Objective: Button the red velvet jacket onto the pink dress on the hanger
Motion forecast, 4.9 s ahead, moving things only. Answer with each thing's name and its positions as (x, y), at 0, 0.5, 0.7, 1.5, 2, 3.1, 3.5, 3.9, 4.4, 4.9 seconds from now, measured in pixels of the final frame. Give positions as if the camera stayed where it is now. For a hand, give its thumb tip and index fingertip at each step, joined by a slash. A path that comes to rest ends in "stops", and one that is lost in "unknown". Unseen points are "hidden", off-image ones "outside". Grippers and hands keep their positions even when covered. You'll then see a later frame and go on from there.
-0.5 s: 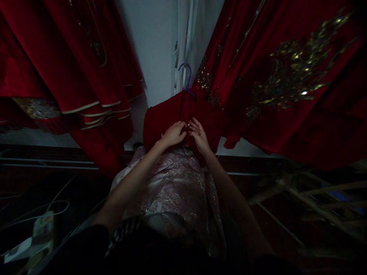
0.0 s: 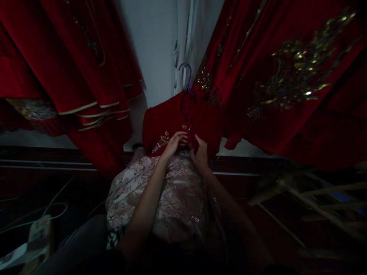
left hand: (181, 136)/(186, 134) (183, 140)/(181, 129) (183, 141)/(183, 133) (164, 136)/(163, 134) (165, 137)/(165, 135) (163, 140)/(163, 144) (162, 141)/(164, 146) (168, 153)/(166, 149) (156, 153)/(156, 151) (171, 145)/(169, 143)
right hand: (193, 149)/(196, 135) (202, 143)/(206, 133) (186, 152)/(189, 141) (169, 138)/(171, 130) (168, 136)/(171, 128) (184, 153)/(183, 147) (184, 152)/(183, 152) (194, 144)/(193, 144) (195, 150)/(193, 148) (191, 149)/(194, 149)

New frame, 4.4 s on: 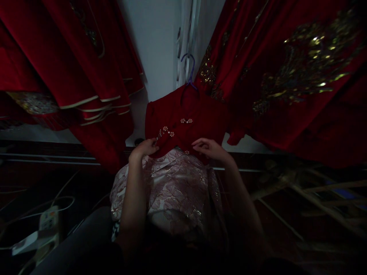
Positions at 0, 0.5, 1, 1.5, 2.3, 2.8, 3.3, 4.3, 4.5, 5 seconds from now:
left hand: (158, 148)/(159, 145) (173, 140)/(172, 138) (179, 141)/(177, 135) (178, 142)/(177, 137) (179, 143)/(178, 141) (180, 143)/(179, 136) (181, 143)/(179, 138) (182, 141)/(182, 139) (180, 142)/(179, 141) (179, 143)/(178, 143)
right hand: (198, 144)/(196, 142) (193, 143)/(196, 143) (188, 138)/(190, 139) (183, 139)/(185, 138) (184, 140)/(185, 138) (185, 140)/(185, 139) (186, 140)/(186, 138) (188, 138)/(189, 136) (187, 139)/(188, 137) (184, 141)/(184, 139)

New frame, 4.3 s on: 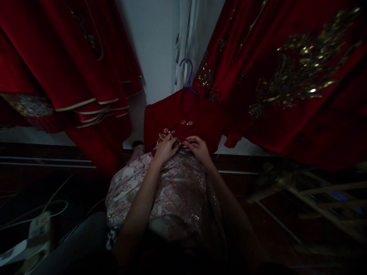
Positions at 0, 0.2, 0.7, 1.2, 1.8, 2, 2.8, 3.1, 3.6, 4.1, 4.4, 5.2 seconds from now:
red velvet jacket: (186, 119) (186, 119) (186, 119) (185, 121) (183, 121) (184, 122) (185, 121) (185, 121) (184, 122) (185, 122) (185, 121) (191, 128)
left hand: (179, 146)/(179, 143) (177, 146)/(177, 145) (177, 148)/(175, 147) (176, 148)/(176, 148) (167, 147)/(170, 146) (173, 153)/(175, 148) (179, 148)/(177, 149) (179, 148)/(178, 148) (166, 135)/(167, 135) (168, 135)/(168, 135) (167, 135)/(168, 136) (188, 124)/(188, 123)
right hand: (185, 142)/(186, 140) (184, 144)/(185, 141) (181, 145)/(182, 143) (180, 147)/(183, 142) (193, 148)/(192, 141) (196, 149)/(194, 144) (181, 150)/(182, 148) (181, 150)/(182, 147) (185, 158)/(184, 155) (182, 160)/(181, 156) (183, 159)/(181, 156) (200, 151)/(200, 148)

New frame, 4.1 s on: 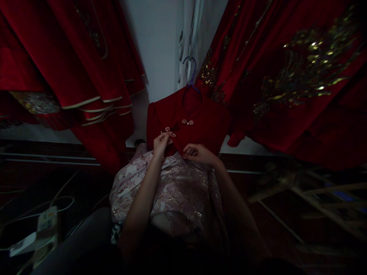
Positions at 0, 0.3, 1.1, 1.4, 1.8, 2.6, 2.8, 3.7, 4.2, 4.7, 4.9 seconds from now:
red velvet jacket: (189, 119) (189, 119) (196, 125) (192, 129) (191, 127) (192, 106) (191, 107) (150, 142) stops
pink brocade dress: (171, 186) (171, 186) (171, 186) (171, 186) (171, 186) (171, 186) (171, 186) (176, 174) (174, 175) (177, 177) (176, 178)
left hand: (171, 133)/(171, 133) (170, 133)/(171, 134) (191, 122)/(191, 121) (191, 121)/(194, 120) (186, 119)/(185, 116) (149, 98)/(149, 93) (150, 100)/(150, 97) (161, 105)/(161, 108) (152, 127)/(149, 128) (191, 132)/(190, 132) (189, 137)/(189, 137)
right hand: (185, 157)/(184, 154) (186, 157)/(184, 154) (203, 149)/(203, 146) (194, 112)/(196, 108) (195, 103)/(197, 105) (228, 106)/(227, 102) (223, 107)/(223, 106) (225, 108)/(222, 107) (225, 126)/(223, 126) (227, 128)/(225, 127) (233, 128)/(231, 127)

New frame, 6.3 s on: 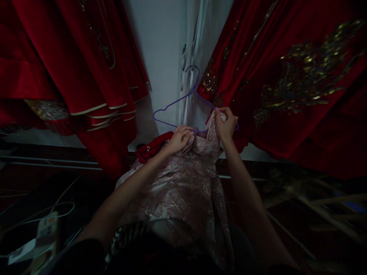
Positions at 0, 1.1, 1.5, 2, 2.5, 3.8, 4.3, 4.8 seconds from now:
red velvet jacket: (151, 147) (151, 147) (151, 146) (151, 144) (151, 133) (168, 126) (164, 127) (181, 117)
pink brocade dress: (178, 182) (179, 176) (179, 175) (181, 175) (182, 174) (178, 181) stops
left hand: (192, 133)/(193, 136) (163, 102)/(161, 108) (153, 127)/(152, 128) (149, 136)/(148, 134) (158, 105)/(154, 105) (174, 104)/(173, 104) (169, 103)/(168, 97) (171, 105)/(169, 99)
right hand: (217, 110)/(217, 112) (217, 109)/(216, 113) (216, 110)/(215, 114) (216, 109)/(215, 113) (217, 109)/(216, 112) (195, 120)/(200, 123) unknown

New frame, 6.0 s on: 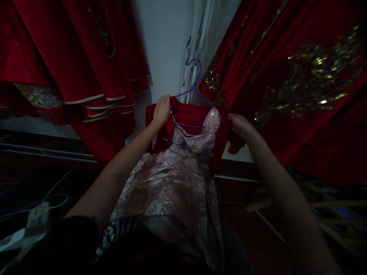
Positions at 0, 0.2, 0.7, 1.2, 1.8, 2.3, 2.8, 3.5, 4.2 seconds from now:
left hand: (174, 106)/(173, 101) (173, 106)/(172, 101) (171, 106)/(172, 103) (173, 101)/(171, 102) (185, 132)/(186, 126) (182, 132)/(178, 126) (181, 130)/(181, 128) (188, 131)/(185, 132) (189, 131)/(190, 129)
right hand: (224, 117)/(223, 118) (217, 114)/(223, 110) (224, 93)/(231, 99) (219, 121)/(226, 117) (190, 129)/(193, 127) (184, 132)/(188, 125) (186, 131)/(188, 126) (190, 128)/(187, 125) (190, 131)/(191, 127)

